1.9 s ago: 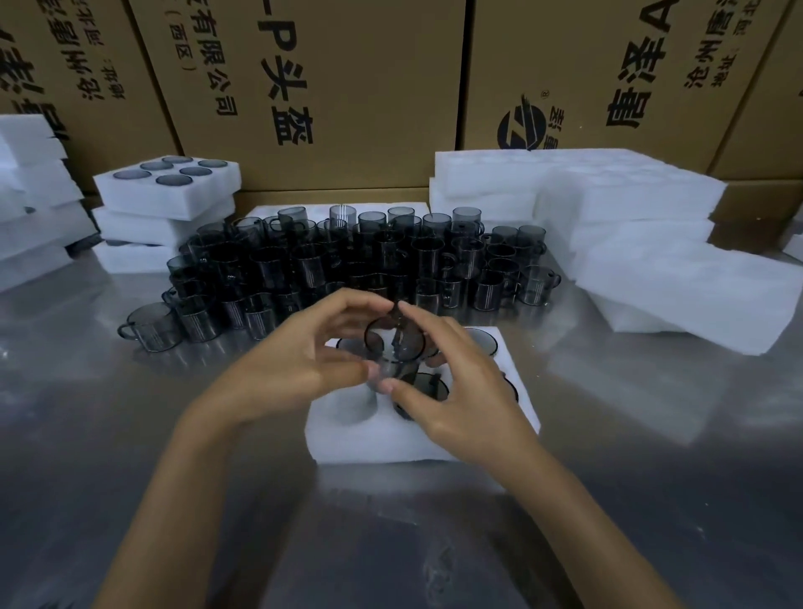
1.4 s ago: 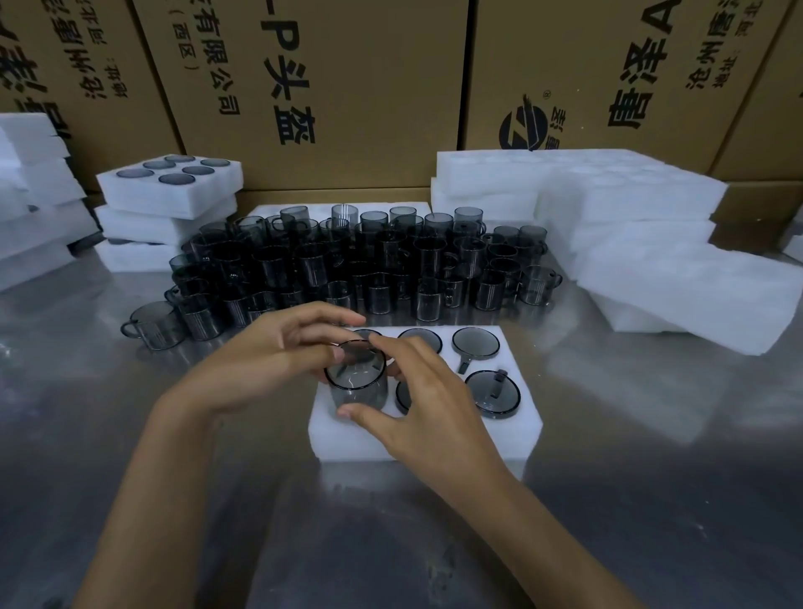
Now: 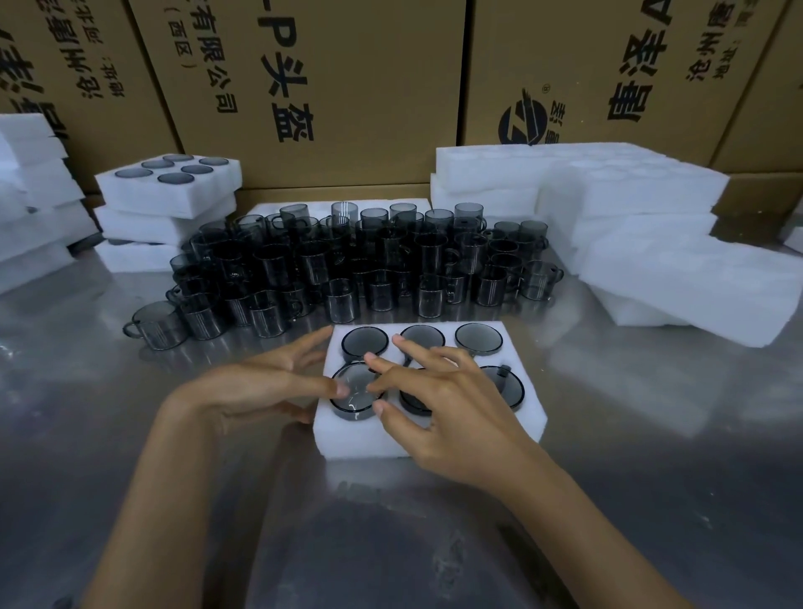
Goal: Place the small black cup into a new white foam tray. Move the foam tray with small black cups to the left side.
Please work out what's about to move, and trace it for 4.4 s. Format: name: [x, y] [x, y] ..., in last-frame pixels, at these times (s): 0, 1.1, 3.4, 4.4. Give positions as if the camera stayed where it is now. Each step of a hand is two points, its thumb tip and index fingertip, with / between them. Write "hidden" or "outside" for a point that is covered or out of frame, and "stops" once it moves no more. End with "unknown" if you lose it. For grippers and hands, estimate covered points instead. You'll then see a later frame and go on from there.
white foam tray: [427, 390] [422, 390] [94, 292] [97, 295]
small black glass cup: [358, 389] [362, 392] [116, 293] [118, 294]
left hand: [357, 396]/[354, 327] [364, 371]/[356, 351] [116, 306]/[74, 324] [450, 357]/[455, 350]
right hand: [376, 402]/[366, 389] [432, 353]/[418, 328] [490, 328]/[469, 344] [580, 285]/[603, 236]

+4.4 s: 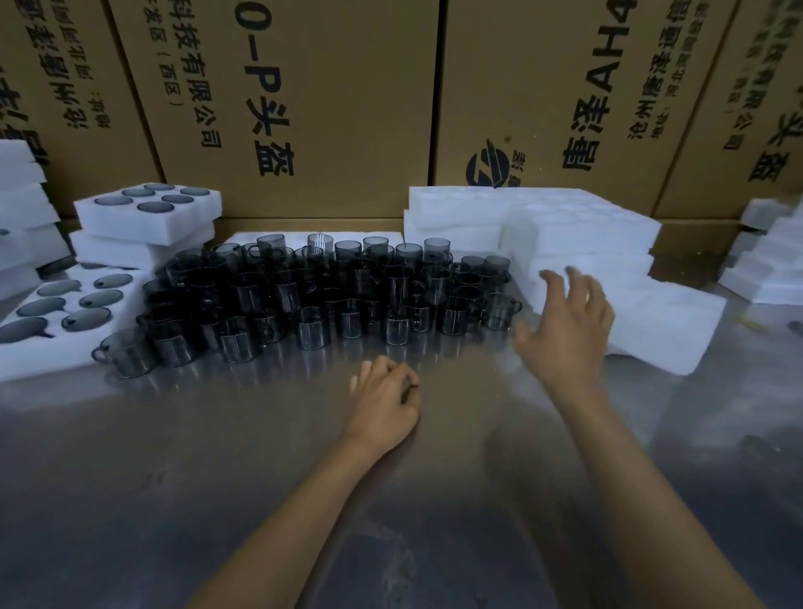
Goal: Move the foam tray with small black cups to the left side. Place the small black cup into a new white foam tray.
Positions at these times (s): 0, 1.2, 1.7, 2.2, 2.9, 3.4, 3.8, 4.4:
white foam tray: [646, 316] [414, 414] stops
small black glass cup: hidden [434, 296] [402, 283] [384, 307] [369, 349] [348, 352] [350, 353] [348, 367]
left hand: [412, 383]/[417, 376] [351, 359]/[359, 336] [354, 345]/[362, 337] [349, 332]/[335, 290] [364, 372]/[356, 319] [335, 370]/[338, 327] [336, 372]/[342, 328] [339, 379]/[350, 347]
right hand: [528, 317]/[547, 274] [426, 305]/[425, 291] [407, 289]/[397, 265] [400, 316]/[391, 306] [404, 357]/[389, 323] [362, 365]/[369, 339] [369, 368]/[366, 325] [369, 382]/[360, 363]

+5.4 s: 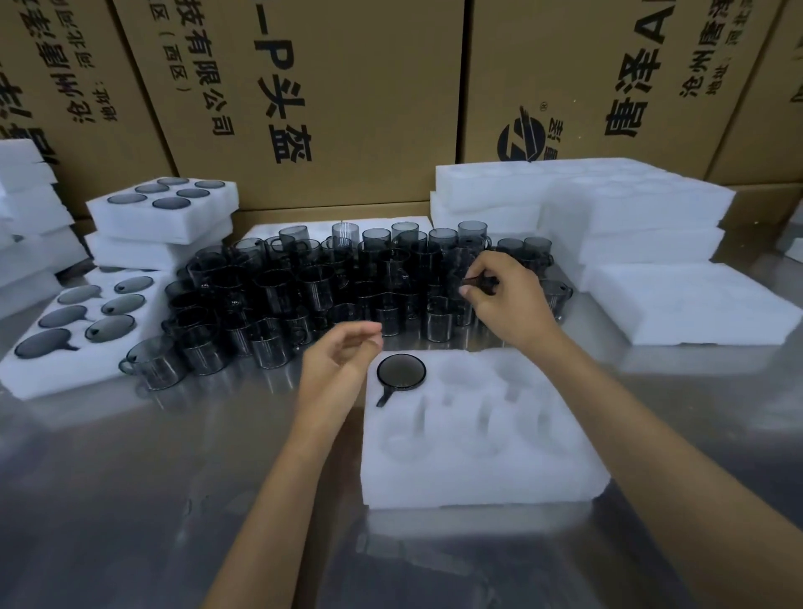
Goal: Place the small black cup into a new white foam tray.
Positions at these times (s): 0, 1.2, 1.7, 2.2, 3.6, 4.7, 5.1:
small black glass cup: [469, 283] [497, 356] [487, 358] [479, 371] stops
small black glass cup: hidden hidden hidden hidden [447, 325] [534, 321] [530, 339]
left hand: [378, 338]/[382, 328] [440, 353]/[450, 319] [448, 353]/[449, 339] [438, 356]/[440, 344] [444, 371]/[452, 368] [518, 349]/[502, 298] [524, 372]/[517, 312]
right hand: [465, 289]/[470, 284] [467, 374]/[476, 312] [461, 372]/[470, 311] [456, 377]/[469, 324] [446, 327]/[438, 323] [552, 309]/[551, 312] [536, 329]/[549, 320]

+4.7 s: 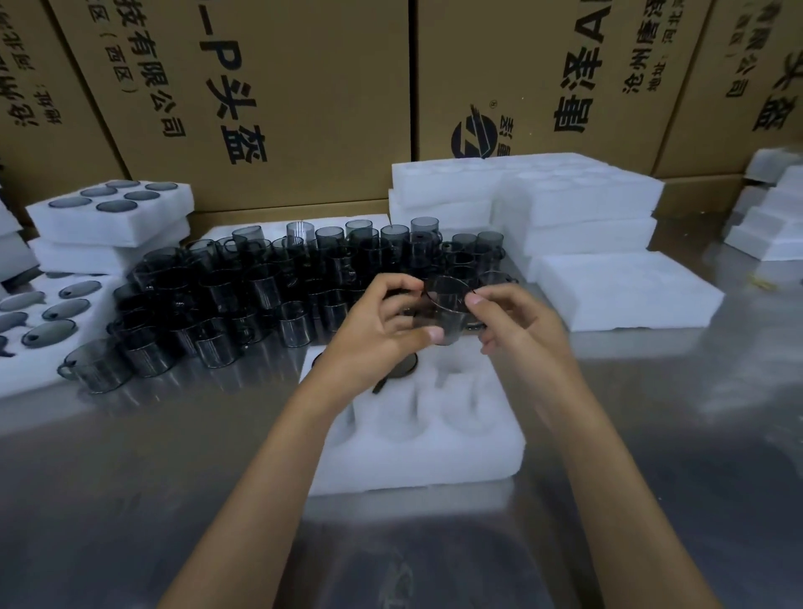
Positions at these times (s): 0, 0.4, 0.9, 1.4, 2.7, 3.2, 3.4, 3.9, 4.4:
small black glass cup: [444, 309] [446, 327] [452, 348] [451, 358] [420, 351] stops
small black glass cup: hidden hidden hidden hidden [326, 294] [419, 347] [421, 364] [430, 385] [431, 389]
left hand: [437, 337]/[424, 289] [449, 359]/[444, 302] [431, 367]/[439, 314] [437, 363]/[435, 329] [320, 301]/[321, 291] [437, 383]/[414, 305] [457, 399]/[421, 336] [475, 411]/[409, 381] [474, 410]/[432, 371]
right hand: [469, 298]/[468, 300] [457, 318]/[471, 308] [453, 341]/[460, 324] [444, 363]/[455, 347] [454, 316]/[451, 304] [442, 331]/[434, 300] [438, 337]/[428, 313] [437, 354]/[424, 348] [440, 360]/[434, 328]

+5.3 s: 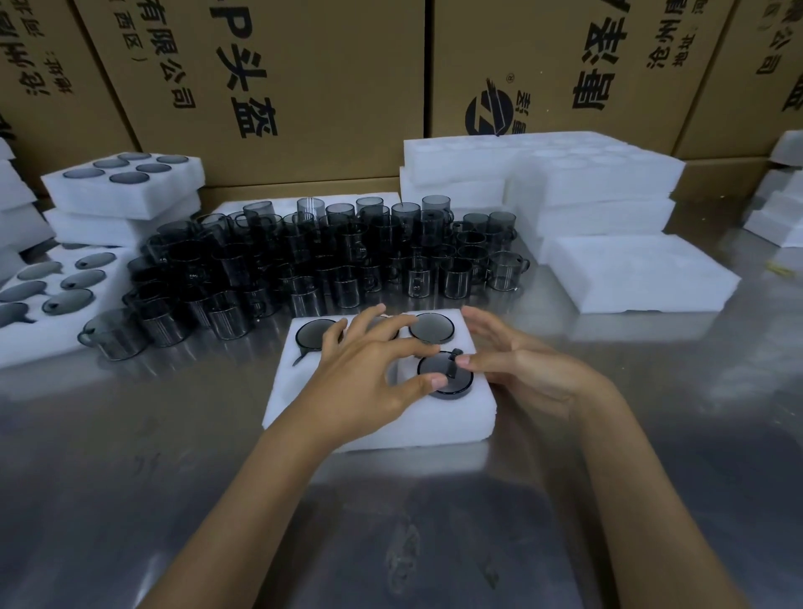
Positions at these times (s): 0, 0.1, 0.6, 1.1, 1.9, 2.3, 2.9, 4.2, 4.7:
small black glass cup: [228, 315] [228, 315] [228, 315] [222, 318] [288, 284] [373, 343] [377, 372] [379, 381] [379, 381]
left hand: [443, 374]/[441, 348] [444, 377]/[440, 350] [438, 374]/[439, 348] [238, 342]/[217, 308] [326, 305]/[285, 243] [418, 369]/[373, 322] [379, 374]/[372, 349] [252, 279]/[234, 252] [260, 286]/[255, 283]
right hand: [455, 368]/[450, 314] [455, 370]/[451, 317] [453, 364]/[445, 316] [452, 335]/[445, 314] [455, 295]/[460, 273] [393, 332]/[393, 327] [398, 353]/[391, 348] [478, 321]/[470, 317] [481, 318]/[473, 315]

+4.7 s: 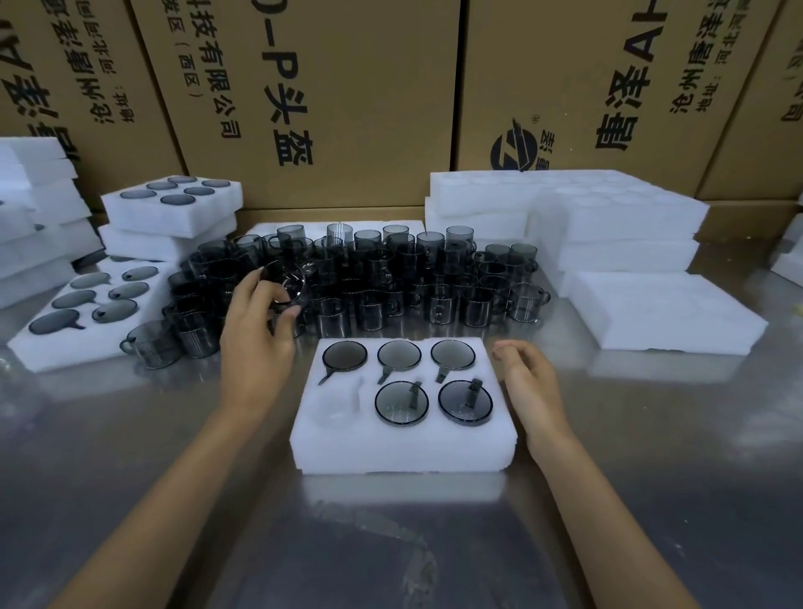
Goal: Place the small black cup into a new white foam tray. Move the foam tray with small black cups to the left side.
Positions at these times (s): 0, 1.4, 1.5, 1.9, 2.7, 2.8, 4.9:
white foam tray: [403, 403] [403, 403] [403, 403] [403, 403] [392, 356] [378, 343] [78, 284]
small black glass cup: [344, 355] [344, 355] [344, 355] [344, 355] [332, 309] [314, 299] [45, 288]
small black glass cup: [399, 355] [399, 355] [399, 355] [399, 355] [390, 309] [373, 295] [52, 266]
small black glass cup: [453, 354] [453, 354] [453, 354] [453, 354] [448, 310] [431, 291] [61, 248]
small black glass cup: [464, 402] [464, 402] [464, 402] [464, 402] [450, 375] [434, 352] [116, 240]
small black glass cup: [401, 402] [401, 402] [401, 402] [401, 402] [393, 375] [374, 355] [118, 256]
small black glass cup: [282, 285] [328, 399] [330, 401] [332, 407] [325, 376] [305, 360] [115, 275]
left hand: [294, 306]/[289, 303] [341, 393]/[334, 371] [324, 385]/[330, 374] [325, 398]/[335, 376] [321, 362]/[316, 312] [302, 347]/[300, 310] unknown
right hand: [503, 348]/[494, 345] [381, 409]/[347, 397] [382, 408]/[350, 400] [377, 413]/[350, 409] [468, 332]/[462, 314] [461, 326]/[453, 307] [92, 310]/[126, 334]

